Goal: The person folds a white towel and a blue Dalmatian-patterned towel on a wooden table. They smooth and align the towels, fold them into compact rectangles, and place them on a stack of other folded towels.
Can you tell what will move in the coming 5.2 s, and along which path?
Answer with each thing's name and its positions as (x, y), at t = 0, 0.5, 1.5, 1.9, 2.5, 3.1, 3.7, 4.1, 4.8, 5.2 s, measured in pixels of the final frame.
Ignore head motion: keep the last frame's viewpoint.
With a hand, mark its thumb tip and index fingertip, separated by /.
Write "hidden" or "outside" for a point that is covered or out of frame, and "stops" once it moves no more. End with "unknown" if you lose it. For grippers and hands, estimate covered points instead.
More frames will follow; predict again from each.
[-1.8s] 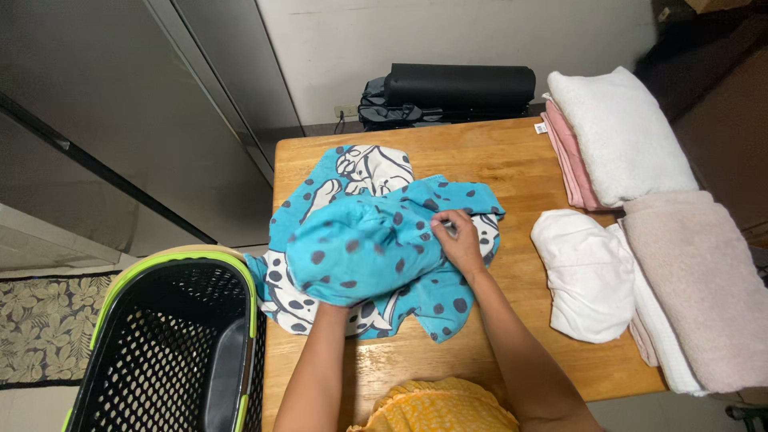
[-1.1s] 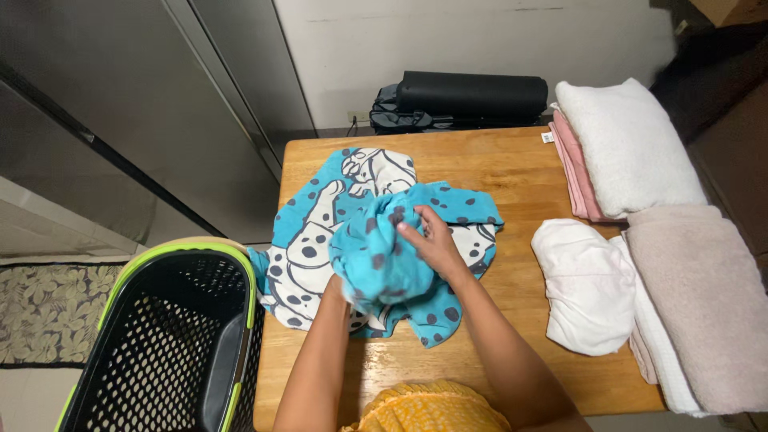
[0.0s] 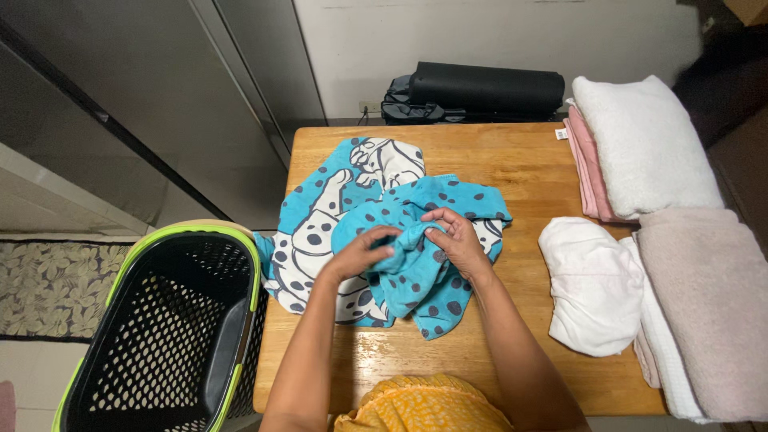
blue Dalmatian-patterned hooded towel: (384, 238) (388, 235) (397, 227) (404, 212) (403, 222) (402, 225) (400, 233) (399, 233) (383, 208) (384, 227)
left hand: (394, 252)/(402, 237) (374, 216)/(377, 207) (399, 207)/(392, 196) (349, 218)/(350, 208) (348, 228)/(348, 228) (344, 231)/(353, 228) (331, 238)/(338, 238) (332, 236)/(332, 233) (271, 201)/(279, 191) (319, 258)/(322, 265)
right hand: (426, 233)/(423, 221) (425, 238)/(425, 233) (479, 188)/(478, 200) (437, 225)/(439, 223) (448, 229)/(446, 229) (427, 214)/(419, 216) (416, 218)/(420, 211) (417, 206)/(424, 197) (518, 122)/(517, 126) (455, 250)/(456, 246)

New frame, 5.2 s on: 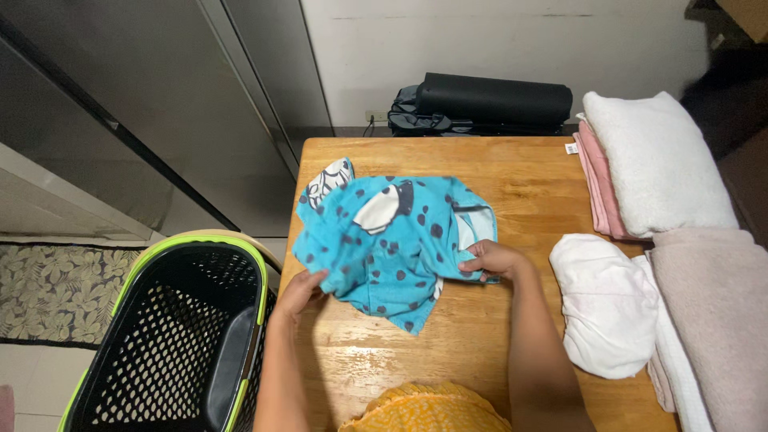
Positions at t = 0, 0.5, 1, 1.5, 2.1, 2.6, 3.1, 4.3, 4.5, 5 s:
blue Dalmatian-patterned hooded towel: (391, 240) (381, 259) (391, 262) (383, 267) (393, 268) (397, 264) (393, 267) (398, 229) (402, 227) (385, 196)
left hand: (326, 270)/(328, 277) (299, 237)/(303, 244) (302, 241)/(301, 247) (310, 268)/(297, 268) (297, 263)/(277, 261) (260, 227)/(268, 232) (266, 243)/(269, 258) (303, 135)/(302, 125) (313, 123)/(308, 109) (280, 104)/(275, 91)
right hand: (462, 264)/(463, 259) (494, 211)/(492, 216) (525, 192)/(520, 191) (447, 258)/(441, 230) (466, 217)/(469, 207) (487, 205)/(487, 199) (482, 215)/(480, 206) (494, 118)/(506, 117) (491, 113)/(506, 103) (515, 79)/(523, 74)

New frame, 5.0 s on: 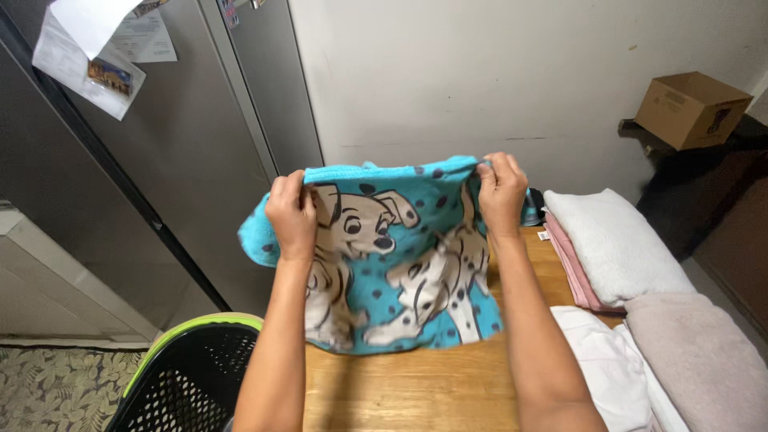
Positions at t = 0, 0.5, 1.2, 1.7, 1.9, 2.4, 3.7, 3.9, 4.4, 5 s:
blue Dalmatian-patterned hooded towel: (386, 252) (402, 265) (448, 252) (453, 218) (428, 296) (423, 310) (417, 292) (417, 297) (419, 263) (413, 279)
left hand: (308, 182)/(306, 173) (343, 236)/(330, 222) (443, 188)/(444, 186) (356, 223)/(362, 209) (322, 295)/(318, 286) (341, 347)/(329, 346) (470, 364)/(474, 340) (480, 405)/(490, 390) (419, 237)/(414, 224) (442, 330)/(449, 326)
right hand: (480, 164)/(486, 161) (485, 202)/(485, 192) (535, 176)/(527, 179) (436, 121)/(441, 99) (372, 215)/(384, 187) (384, 289)/(387, 273) (497, 318)/(513, 303) (502, 326)/(531, 321) (504, 243)/(503, 233) (510, 303)/(507, 298)

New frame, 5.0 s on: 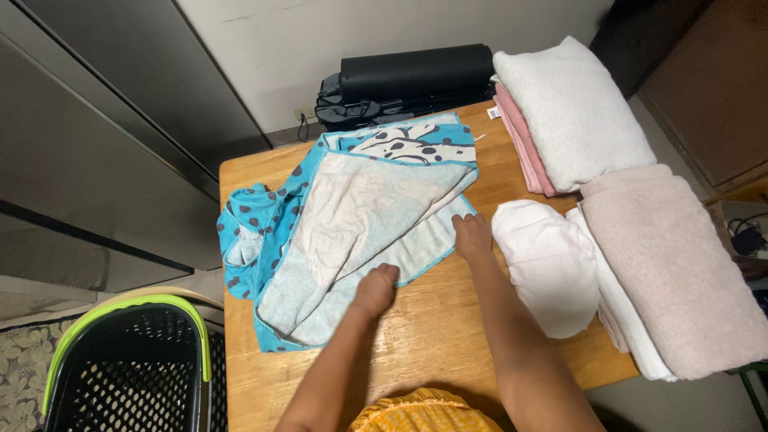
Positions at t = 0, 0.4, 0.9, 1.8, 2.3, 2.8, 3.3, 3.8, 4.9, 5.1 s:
blue Dalmatian-patterned hooded towel: (348, 228) (366, 236) (370, 236) (363, 214) (363, 217) (353, 217) (343, 228) (350, 229) stops
left hand: (390, 282)/(396, 275) (393, 333)/(401, 328) (413, 313)/(418, 286) (391, 240)/(376, 212) (391, 276)/(381, 244) (352, 323)/(340, 293) (268, 340)/(277, 340) (375, 339)/(380, 309) (331, 213)/(330, 213) (384, 270)/(394, 259)
right hand: (461, 229)/(458, 224) (477, 284)/(480, 284) (448, 258)/(463, 234) (409, 210)/(420, 187) (461, 234)/(459, 214) (403, 262)/(398, 242) (340, 333)/(329, 292) (445, 270)/(453, 249) (359, 210)/(361, 197) (380, 209)/(409, 182)

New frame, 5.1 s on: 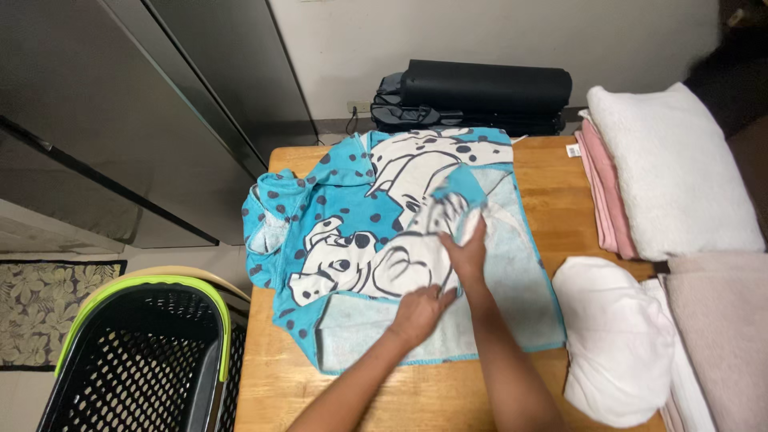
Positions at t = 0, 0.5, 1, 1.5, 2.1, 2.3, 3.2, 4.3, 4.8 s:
blue Dalmatian-patterned hooded towel: (408, 250) (417, 252) (409, 248) (404, 250) (394, 252) (405, 254) (401, 250) (422, 275) (423, 257)
left hand: (436, 303)/(449, 292) (415, 330)/(422, 323) (414, 361)/(425, 351) (340, 331)/(347, 308) (297, 373)/(304, 356) (327, 347)/(310, 325) (465, 345)/(472, 335) (391, 218)/(399, 199) (339, 198)/(324, 189)
right hand: (442, 234)/(479, 212) (535, 273)/(540, 269) (550, 321)/(561, 319) (416, 299)/(424, 279) (381, 323)/(384, 296) (456, 309)/(461, 289) (533, 303)/(538, 281) (425, 214)/(423, 203) (375, 174)/(380, 170)

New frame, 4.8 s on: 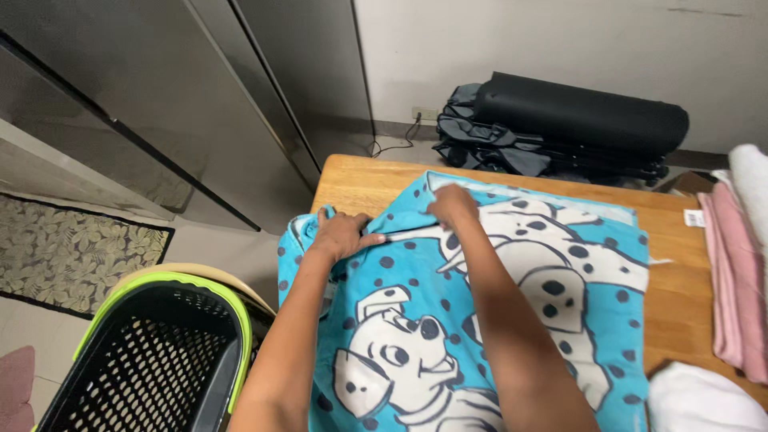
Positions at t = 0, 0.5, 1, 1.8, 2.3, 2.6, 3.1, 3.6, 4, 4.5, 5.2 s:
blue Dalmatian-patterned hooded towel: (468, 324) (472, 312) (447, 296) (450, 276) (458, 284) (464, 293) (455, 290) (446, 296) (454, 313) (463, 329) (465, 331)
left hand: (384, 240)/(369, 223) (340, 212)/(340, 206) (459, 208)/(467, 188) (448, 159)/(445, 155) (461, 221)/(464, 194) (366, 177)/(347, 159) (415, 191)/(411, 162) (517, 263)/(520, 230) (524, 330)/(530, 296) (522, 372)/(529, 335) (480, 409)/(484, 367)
right hand: (429, 212)/(436, 206) (395, 201)/(394, 172) (576, 214)/(586, 200) (609, 183)/(623, 169) (490, 206)/(493, 182) (467, 206)/(475, 180) (463, 216)/(466, 192) (606, 254)/(627, 236) (570, 315)/(575, 295) (586, 370)/(607, 351) (485, 390)/(496, 361)

